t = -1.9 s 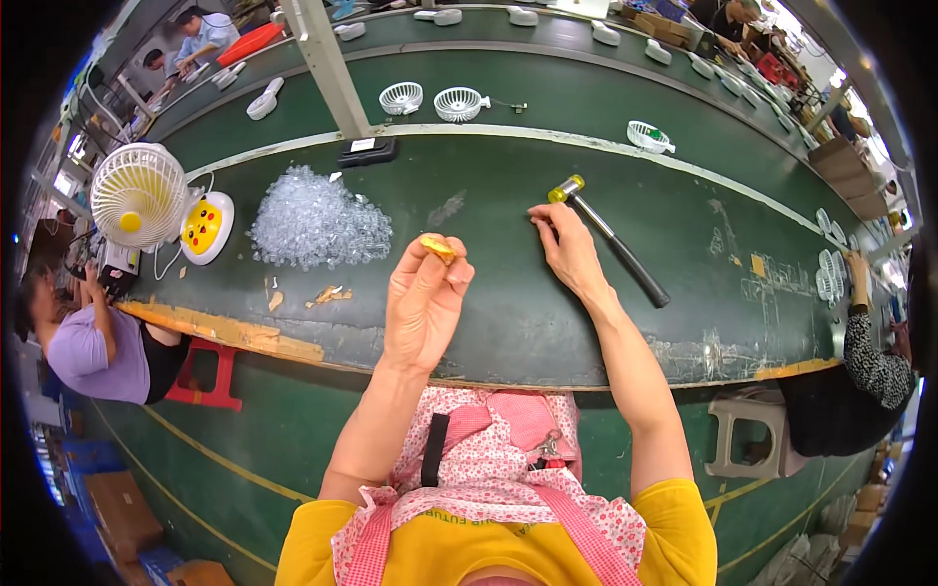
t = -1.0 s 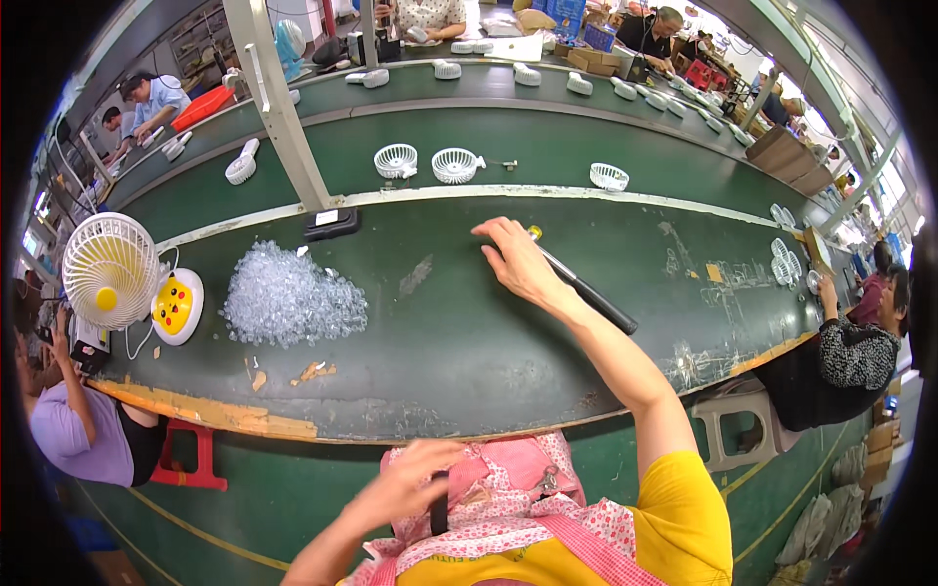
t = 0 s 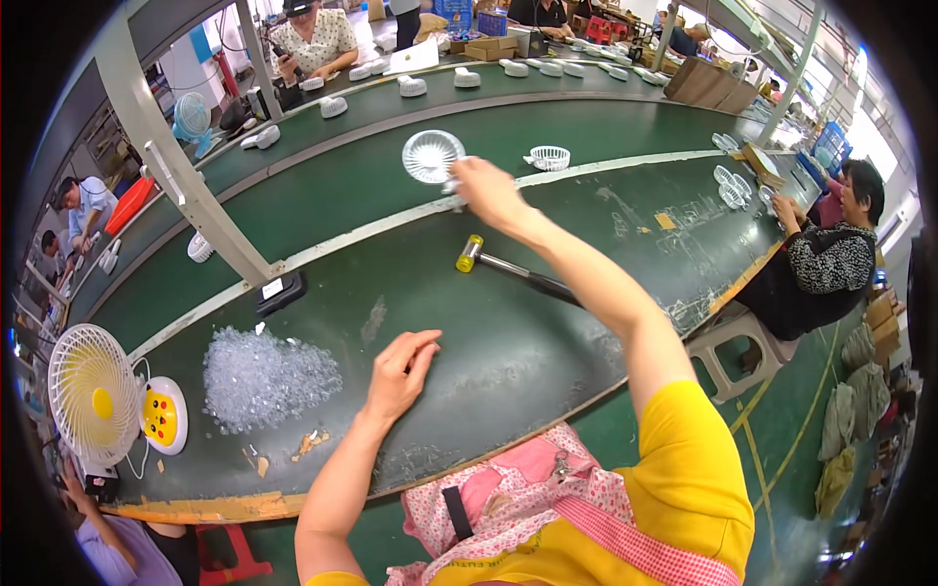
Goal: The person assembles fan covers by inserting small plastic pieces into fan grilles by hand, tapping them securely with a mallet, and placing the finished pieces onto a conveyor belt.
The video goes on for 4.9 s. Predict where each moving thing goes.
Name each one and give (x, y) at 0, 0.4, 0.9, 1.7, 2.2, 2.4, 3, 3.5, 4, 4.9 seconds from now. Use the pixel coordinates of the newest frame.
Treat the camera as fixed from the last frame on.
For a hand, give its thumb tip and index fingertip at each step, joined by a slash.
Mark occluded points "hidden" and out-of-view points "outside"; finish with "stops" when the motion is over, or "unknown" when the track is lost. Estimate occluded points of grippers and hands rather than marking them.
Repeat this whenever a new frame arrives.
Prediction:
white round fan grille with wired circuit board: (434, 155) (573, 212) (579, 227) (436, 278) (442, 282) (449, 284) (445, 286) (433, 282) (415, 295) (446, 293)
white round fan grille with wired circuit board: (525, 198) (614, 216) stops
left hand: (432, 348)/(436, 333) outside/(373, 446) unknown
right hand: (461, 189)/(459, 176) (588, 239)/(586, 219) (564, 250)/(561, 230) (457, 312)/(431, 293) (451, 315)/(428, 293) (451, 315)/(427, 295) (449, 298)/(436, 276) (441, 317)/(444, 312) (441, 320)/(441, 313) (450, 320)/(444, 317)

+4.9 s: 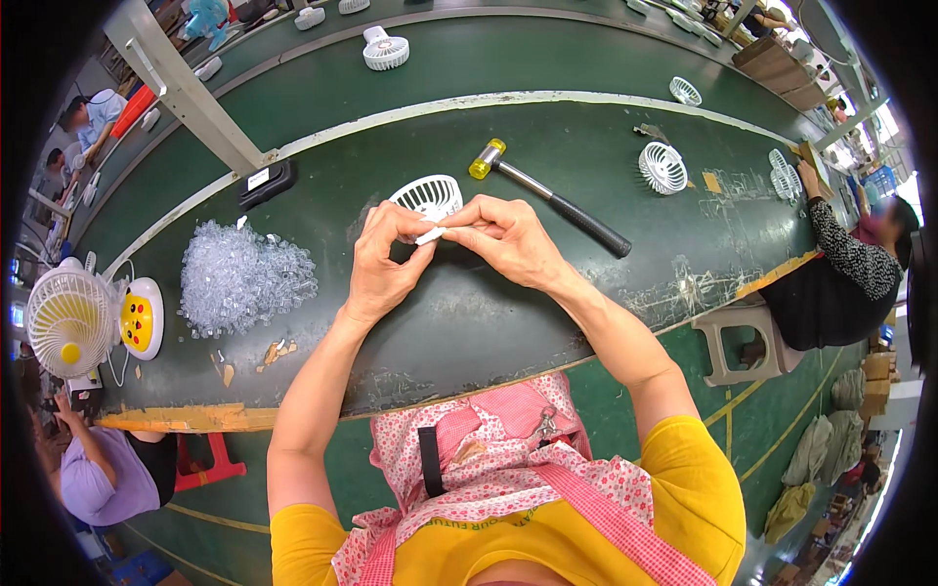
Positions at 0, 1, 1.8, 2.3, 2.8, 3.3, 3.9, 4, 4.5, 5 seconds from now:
mallet with yellow head and black grip: (553, 198) (553, 198) (542, 176) (563, 168) stops
white round fan grille with wired circuit board: (425, 202) (456, 222) (376, 263) (409, 245) (407, 251) (416, 247) (426, 254) (429, 260) (532, 101) (571, 66)
white round fan grille with wired circuit board: (663, 167) (663, 167) (663, 167) (663, 167) (663, 167) (663, 167) (663, 167) (663, 167) (663, 167) (645, 155)
left hand: (434, 239)/(428, 226) (446, 262)/(437, 226) (408, 232)/(399, 212) (277, 240)/(275, 235) (278, 231)/(273, 228) (361, 209)/(365, 197) (394, 217)/(401, 202) (397, 220)/(402, 207) (380, 203)/(384, 183) (392, 209)/(392, 189)
right hand: (450, 233)/(444, 229) (469, 194)/(465, 183) (516, 166)/(513, 150) (458, 197)/(455, 194) (446, 205)/(446, 200) (438, 202)/(432, 193) (432, 210)/(430, 200) (429, 212)/(428, 205) (471, 113)/(471, 96) (629, 167)/(635, 161)

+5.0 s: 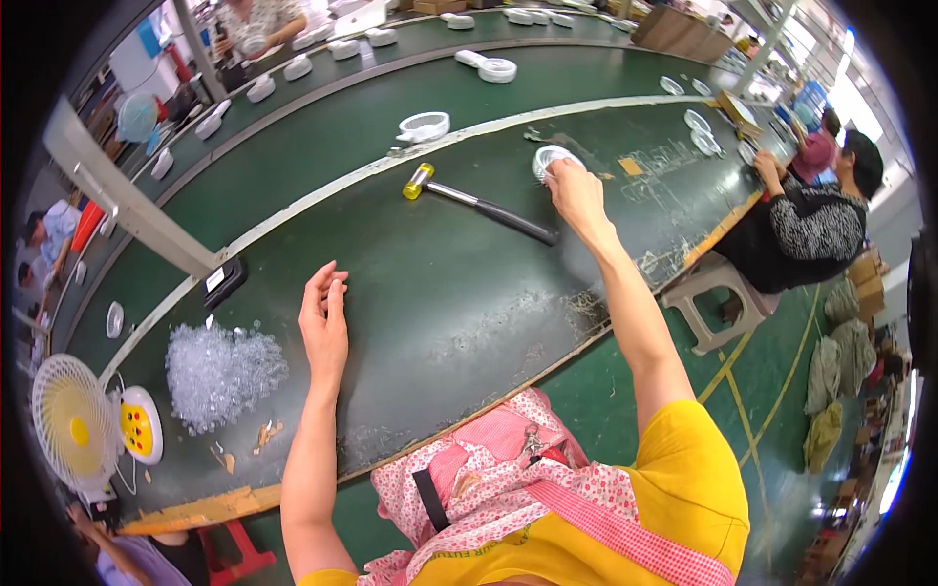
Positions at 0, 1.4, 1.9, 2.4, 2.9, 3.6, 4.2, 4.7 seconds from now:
mallet with yellow head and black grip: (478, 205) (478, 205) (478, 205) (478, 205) (478, 205) (444, 238) (485, 205) (485, 205)
white round fan grille with wired circuit board: (555, 164) (313, 275) (312, 285) (372, 312) (375, 276) (378, 281) (377, 288) (366, 314)
left hand: (336, 282)/(332, 264) (350, 295)/(351, 277) (343, 298)/(340, 289) (374, 303)/(369, 293) (391, 310)/(373, 277) (390, 306)/(374, 283) (259, 321)/(253, 321) (331, 281)/(334, 271)
right hand: (545, 180)/(550, 172) (364, 292)/(360, 286) (365, 288)/(364, 282) (379, 284)/(372, 283) (415, 234)/(409, 217) (432, 237)/(423, 223) (389, 254)/(385, 244) (366, 270)/(364, 262)

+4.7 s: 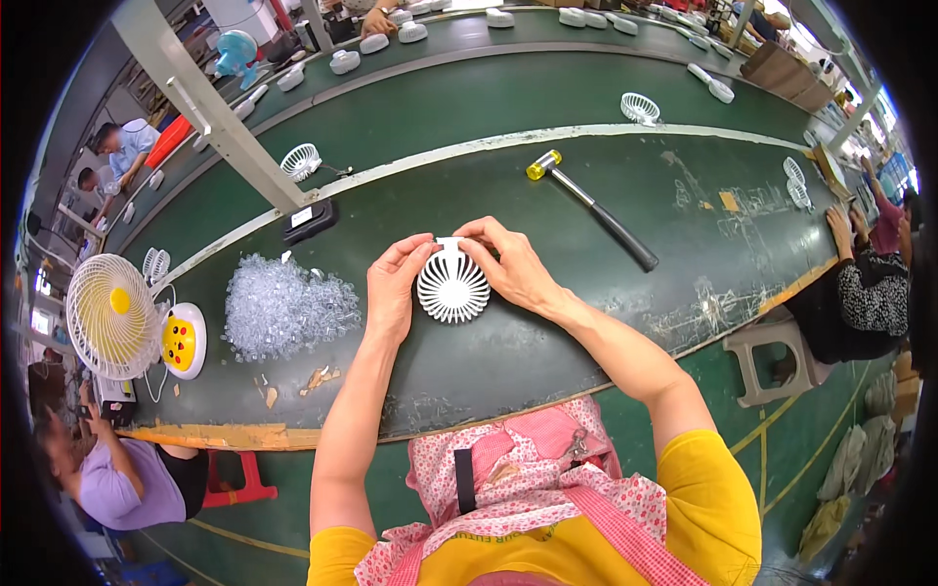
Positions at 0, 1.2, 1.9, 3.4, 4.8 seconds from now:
white round fan grille with wired circuit board: (453, 287) (458, 295) (439, 309) (649, 107) (649, 107)
white round fan grille with wired circuit board: (300, 161) (300, 161) (300, 161) (433, 143) (461, 277)
left hand: (423, 247)/(427, 238) (424, 255)/(429, 249) (429, 255)/(433, 248) (429, 254)/(424, 230) (450, 265)/(441, 249)
right hand: (463, 245)/(462, 236) (466, 250)/(471, 245) (455, 253)/(456, 251) (447, 182)/(446, 162) (465, 250)/(464, 250)

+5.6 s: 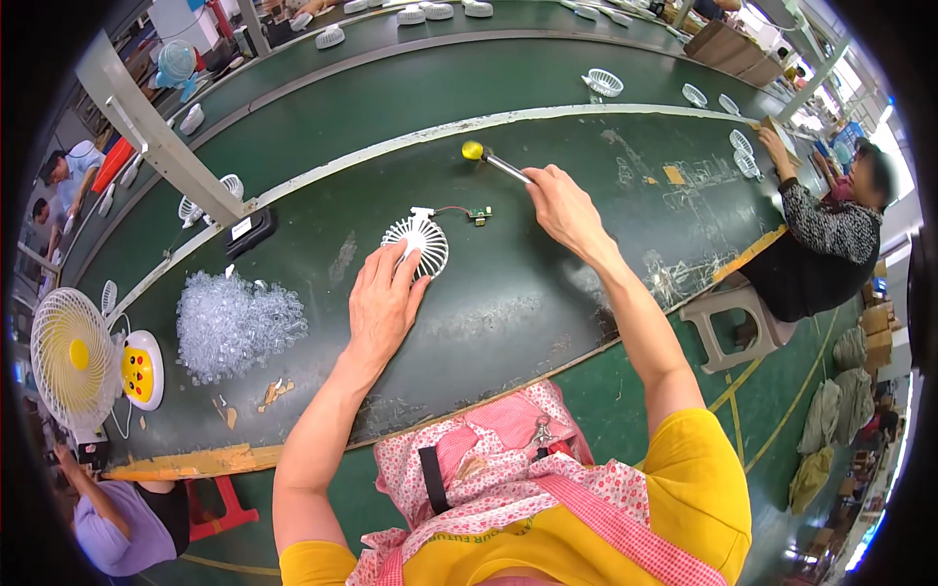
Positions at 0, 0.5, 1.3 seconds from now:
mallet with yellow head and black grip: (544, 190) (523, 202) (537, 190)
left hand: (424, 281)/(417, 251) (424, 281)/(417, 253) (273, 283)/(267, 283)
right hand: (531, 188)/(529, 171) (505, 198)/(502, 182) (429, 216)/(429, 210)

